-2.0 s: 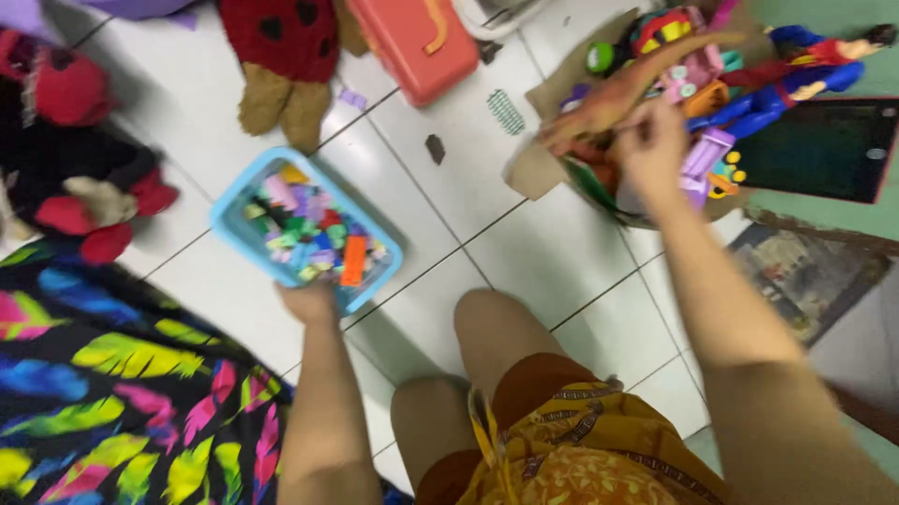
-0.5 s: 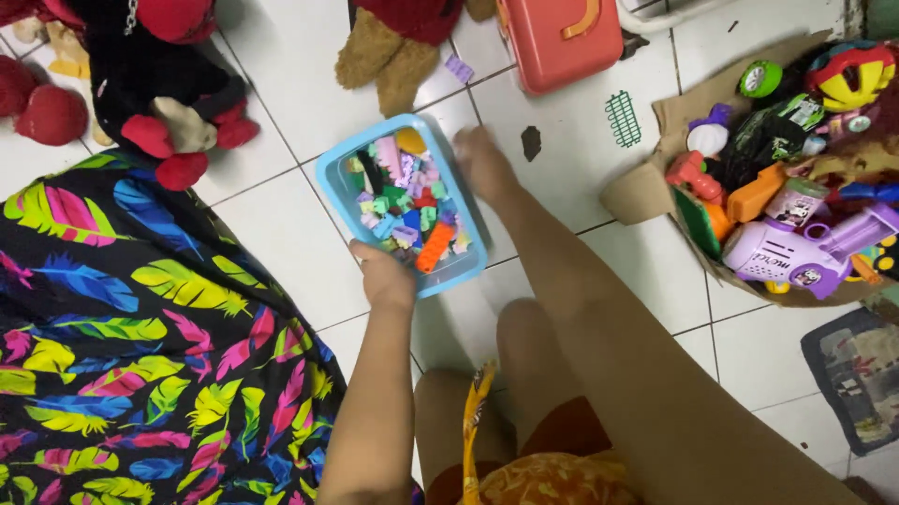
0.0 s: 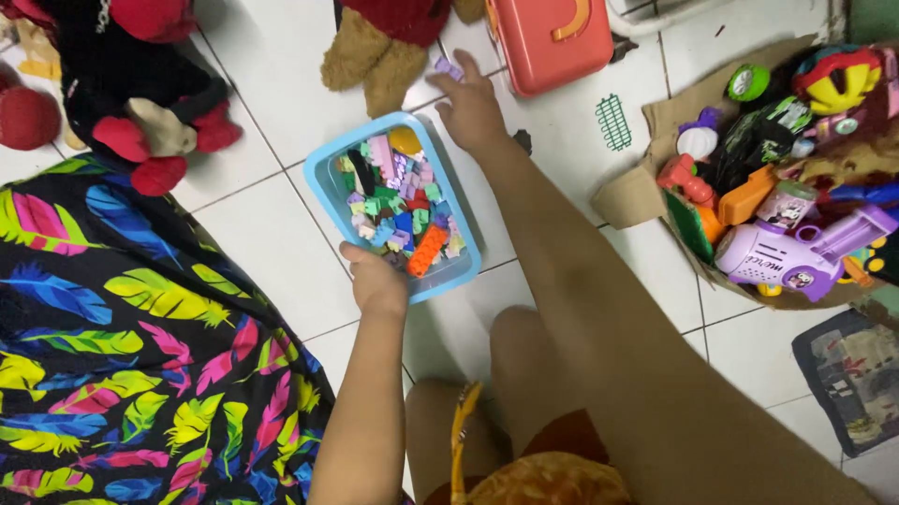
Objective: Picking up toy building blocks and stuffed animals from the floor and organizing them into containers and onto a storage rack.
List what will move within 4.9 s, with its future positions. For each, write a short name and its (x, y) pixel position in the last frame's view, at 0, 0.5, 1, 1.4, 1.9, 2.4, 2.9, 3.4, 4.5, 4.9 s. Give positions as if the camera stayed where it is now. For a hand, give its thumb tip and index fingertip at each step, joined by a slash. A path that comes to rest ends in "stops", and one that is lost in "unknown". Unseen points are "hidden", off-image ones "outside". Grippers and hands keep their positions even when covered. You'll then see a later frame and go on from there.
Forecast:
light blue plastic bin of blocks: (392, 208) (390, 221) (373, 228) (393, 220) (396, 223) (380, 238) (379, 220) stops
green toy fence piece: (612, 122) (612, 122) (555, 143) hidden hidden hidden hidden hidden hidden hidden
coral toy case with orange handle: (551, 38) (551, 38) (551, 38) (551, 38) (551, 38) (497, 23) (529, 97) (522, 107) outside outside
left hand: (396, 267)/(342, 245) (393, 272)/(350, 264) (396, 281)/(340, 276) (404, 287)/(379, 264) (407, 287)/(395, 275) (402, 294)/(391, 281) (450, 174)/(387, 145) (517, 163)/(461, 120) (621, 204)/(602, 137) (579, 204)/(556, 146)
right hand: (439, 102)/(430, 76) (484, 188)/(469, 167) (542, 145)/(550, 135) (898, 157)/outside (585, 47)/outside (490, 73)/(522, 30) (513, 153)/(533, 137) (516, 162)/(536, 145) outside (729, 42)/outside

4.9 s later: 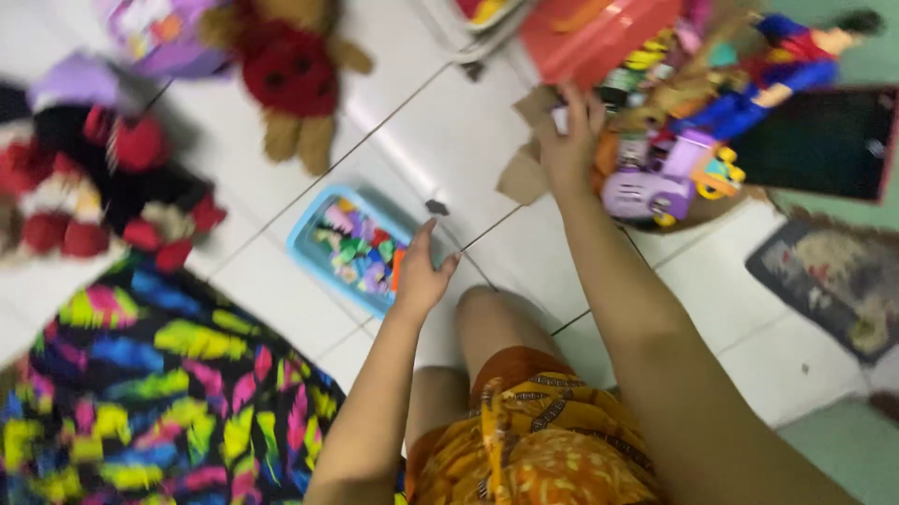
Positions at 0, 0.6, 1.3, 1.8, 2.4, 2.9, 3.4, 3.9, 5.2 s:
light blue plastic bin of blocks: (354, 252) (331, 319) (411, 279) (437, 295) (273, 396) (162, 483) (63, 476) (79, 478) outside
left hand: (455, 257)/(429, 219) (366, 440)/(347, 418) (384, 442)/(369, 419) (413, 369)/(397, 343) (328, 419)/(320, 403) (254, 462)/(238, 462) (135, 467)/(115, 472) (154, 462)/(146, 470) (153, 484)/(147, 495)
right hand: (543, 117)/(565, 82) (402, 308)/(408, 285) (464, 308)/(467, 285) (502, 317)/(502, 289) (373, 381)/(370, 364) (257, 448)/(256, 431) (134, 420)/(119, 407) (114, 406)/(115, 384) outside

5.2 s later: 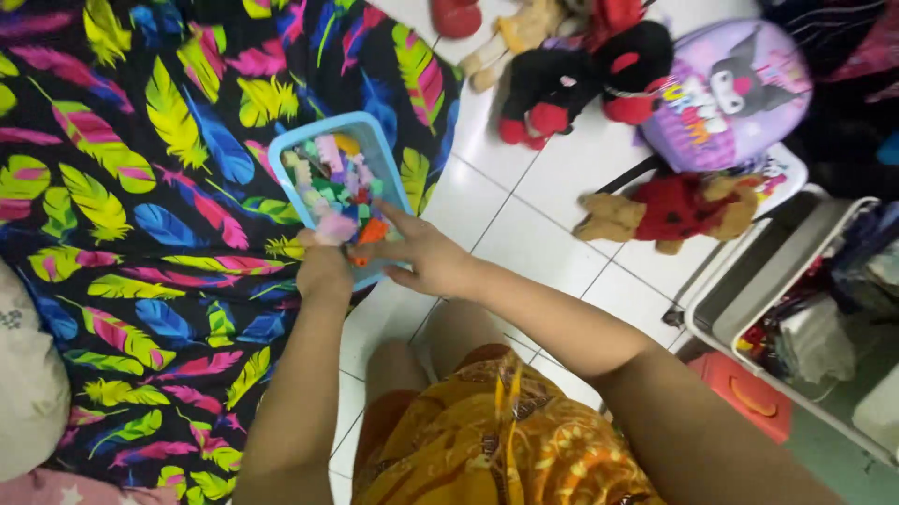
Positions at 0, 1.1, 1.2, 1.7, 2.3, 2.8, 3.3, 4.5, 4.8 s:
light blue plastic bin of blocks: (340, 194) (490, 259) (520, 287) (578, 410) outside outside outside outside outside
left hand: (340, 245)/(314, 238) (473, 392)/(473, 354) (506, 420)/(515, 383) outside/(617, 491) outside outside outside outside outside
right hand: (395, 268)/(365, 245) (552, 465)/(569, 435) (559, 476)/(571, 447) outside outside outside outside outside outside

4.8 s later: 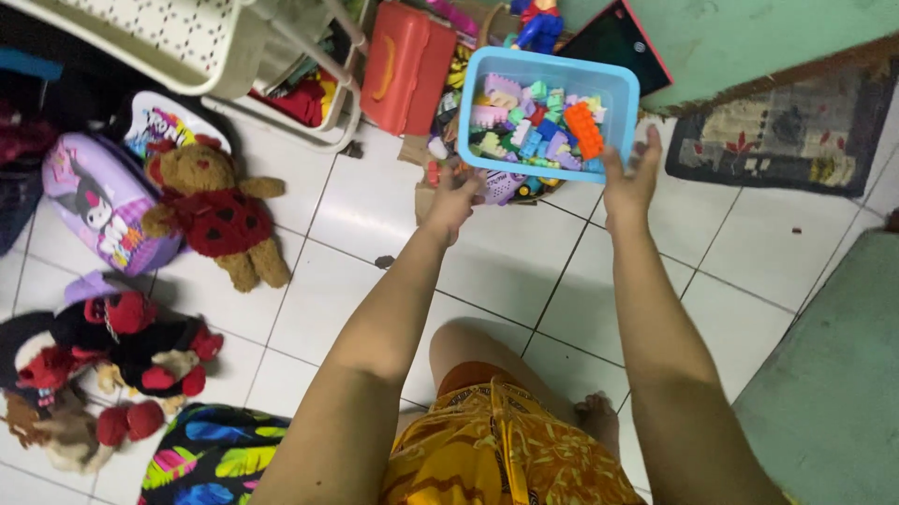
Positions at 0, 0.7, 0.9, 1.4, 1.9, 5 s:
brown teddy bear in red shirt: (219, 215) (219, 215) (219, 215) (219, 215) outside hidden
left hand: (482, 177)/(461, 161) (232, 491)/(227, 485) outside outside outside (19, 460)/(4, 442)
right hand: (604, 150)/(651, 128) (236, 380)/(222, 373) (154, 474)/(137, 471) outside (70, 371)/(54, 359) outside

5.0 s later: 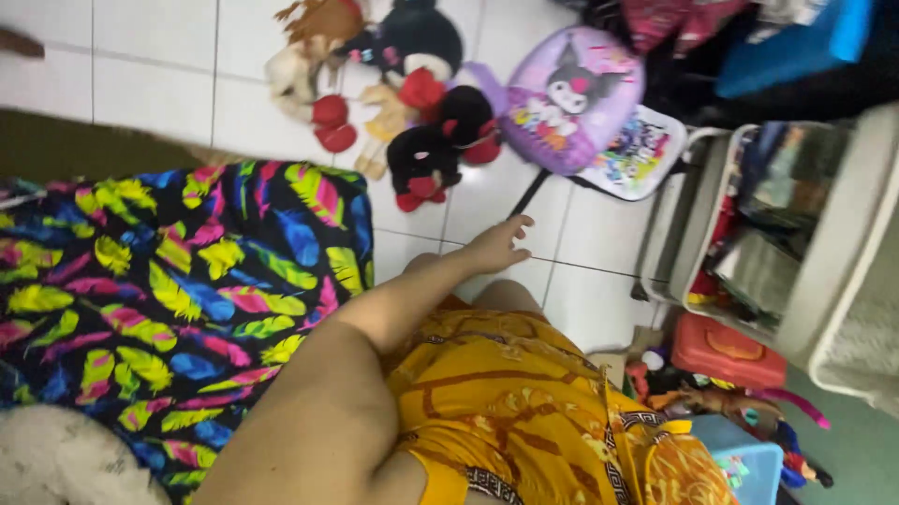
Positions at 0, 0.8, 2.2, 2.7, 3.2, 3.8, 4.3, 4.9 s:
black and red plush animal: (442, 150) (425, 135) (788, 361) outside outside hidden hidden hidden
rag doll with orange hair and red shoes: (306, 67) (306, 67) (487, 147) (682, 207) (864, 188) outside outside hidden
left hand: (529, 256)/(531, 223) (335, 137)/(322, 118) (466, 173)/(475, 142) (640, 247)/(667, 210) (808, 280)/(865, 263) outside outside (480, 211)/(481, 204)
right hand: (788, 284)/(838, 224) (440, 139)/(461, 77) outside unknown

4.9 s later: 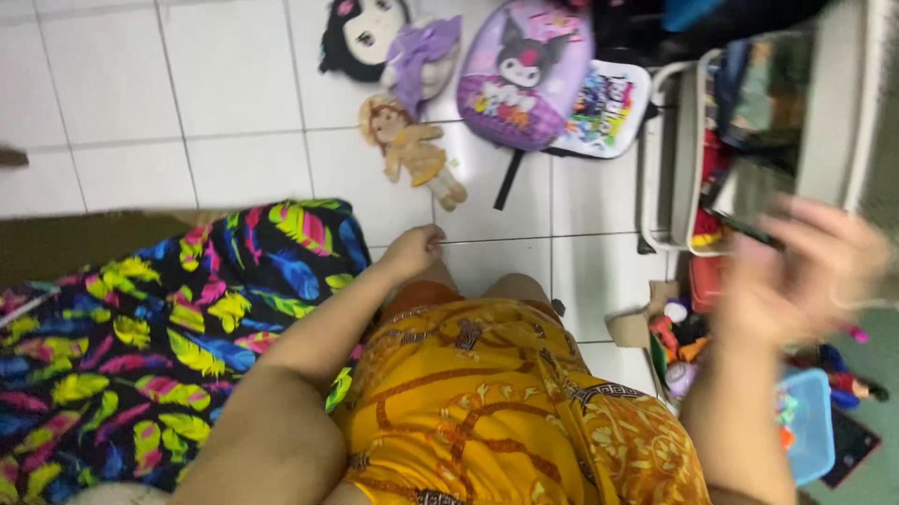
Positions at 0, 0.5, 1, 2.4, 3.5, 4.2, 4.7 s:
Kuromi plush in purple dress: (393, 45) (393, 45) (389, 63) (521, 189) hidden hidden hidden
small doll in yellow dress: (412, 151) (412, 151) (412, 151) (411, 157) outside outside hidden
left hand: (441, 248)/(442, 239) (381, 201)/(384, 187) (383, 198)/(383, 185) (427, 171)/(424, 150) outside outside (542, 165)/(535, 146)
right hand: (740, 231)/(772, 221) (426, 149)/(426, 121) (400, 96)/(395, 81) (557, 229)/(598, 191) outside outside unknown

